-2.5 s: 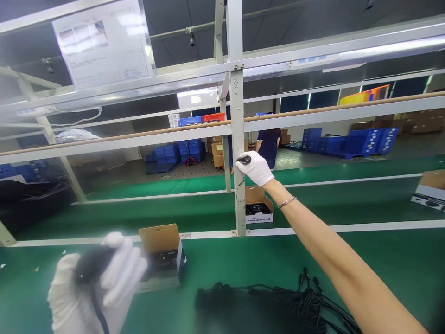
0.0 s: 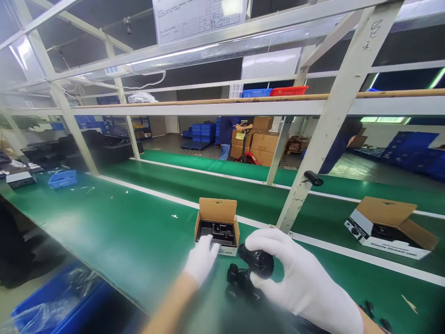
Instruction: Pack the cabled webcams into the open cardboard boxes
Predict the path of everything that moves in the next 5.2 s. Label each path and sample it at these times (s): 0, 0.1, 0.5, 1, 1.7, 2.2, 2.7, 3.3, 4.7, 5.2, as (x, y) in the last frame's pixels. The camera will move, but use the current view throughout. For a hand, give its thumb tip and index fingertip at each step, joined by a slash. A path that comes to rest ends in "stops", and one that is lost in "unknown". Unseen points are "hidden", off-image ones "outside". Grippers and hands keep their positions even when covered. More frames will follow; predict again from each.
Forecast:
open cardboard box with black insert: (217, 227) (223, 228) (230, 224) (230, 224) (230, 224) (230, 224) (230, 224) (230, 224) (243, 213) (268, 196)
black webcam with cable: (256, 260) (256, 256) (251, 208) (233, 227) (238, 228) (237, 230) (238, 230) (240, 231) (243, 222) hidden
left hand: (216, 244)/(214, 237) (224, 246)/(224, 239) (224, 277)/(253, 318) (196, 268)/(199, 264) (193, 252)/(198, 248) (201, 251)/(207, 248) (205, 246)/(212, 242) (236, 207)/(236, 199) (219, 236)/(221, 232) (216, 291)/(224, 273)
right hand: (263, 267)/(248, 249) (263, 263)/(251, 244) (249, 217)/(248, 203) (239, 226)/(234, 226) (245, 225)/(239, 223) (246, 228)/(239, 224) unknown

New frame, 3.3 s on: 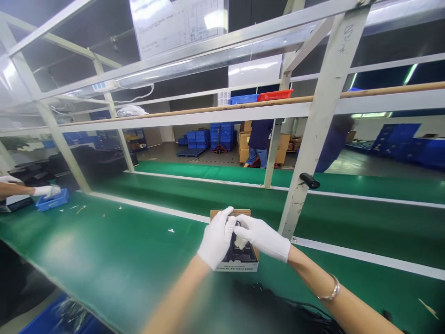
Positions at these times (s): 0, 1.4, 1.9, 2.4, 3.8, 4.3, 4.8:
open cardboard box with black insert: (235, 243) (240, 223) (263, 203) (349, 215) stops
black webcam with cable: (238, 245) (242, 231) hidden hidden hidden hidden hidden
black webcam with cable: hidden hidden hidden outside (251, 253) (259, 270) (266, 256)
left hand: (232, 219)/(231, 209) (218, 251)/(220, 245) (217, 317)/(225, 294) outside (238, 229)/(261, 241) unknown
right hand: (233, 228)/(234, 231) (242, 250)/(241, 238) (255, 230)/(256, 228) outside (302, 206)/(308, 215) (260, 282)/(253, 268) (259, 263)/(251, 246)

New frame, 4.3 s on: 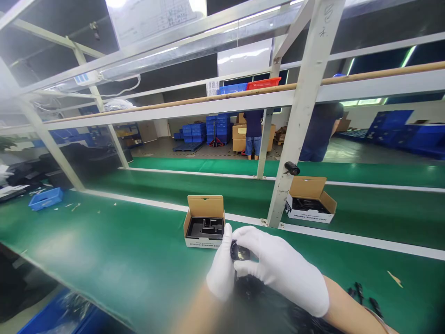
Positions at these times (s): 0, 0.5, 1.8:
open cardboard box with black insert: (205, 223) (205, 223) (228, 223)
black webcam with cable: (240, 252) (246, 240) (234, 224)
right hand: (241, 263)/(234, 251) (240, 247)/(232, 231) (239, 223)/(236, 222)

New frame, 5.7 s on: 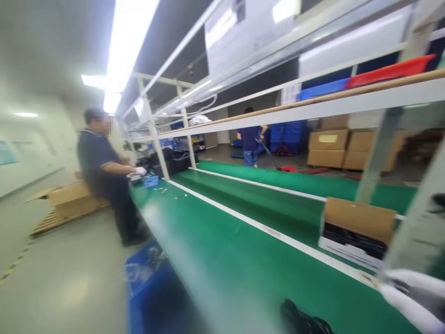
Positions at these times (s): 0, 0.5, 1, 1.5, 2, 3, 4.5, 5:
black webcam with cable: hidden hidden (299, 327) (322, 323) outside outside (291, 230) (276, 252)

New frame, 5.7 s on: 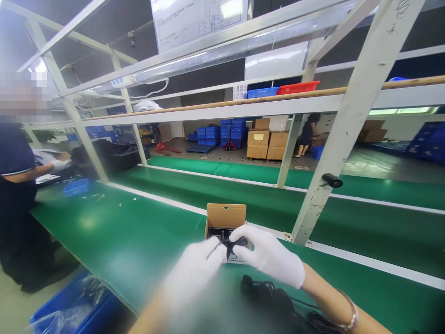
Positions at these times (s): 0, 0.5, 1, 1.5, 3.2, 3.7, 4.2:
open cardboard box with black insert: (226, 228) (226, 228) (226, 228) (226, 228) (255, 209) (285, 201) outside
left hand: (221, 245)/(220, 262) (241, 230)/(244, 241) (233, 224)/(235, 219) (213, 248)/(219, 246) (231, 237)/(228, 237) unknown
right hand: (236, 249)/(230, 243) (240, 233)/(234, 231) (239, 220)/(242, 224) (242, 256)/(240, 254) unknown

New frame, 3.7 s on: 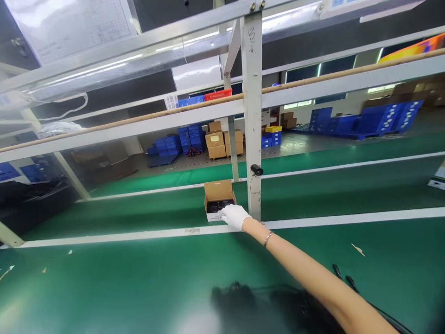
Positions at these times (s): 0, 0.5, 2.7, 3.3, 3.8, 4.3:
open cardboard box with black insert: (220, 201) (318, 234) stops
black webcam with cable: hidden hidden (216, 324) (217, 305) (227, 319) (238, 305)
right hand: (223, 219)/(225, 216) (268, 303)/(270, 301) (256, 170)/(259, 169) (222, 317)/(229, 310) (229, 324)/(228, 327) (243, 310)/(228, 302)

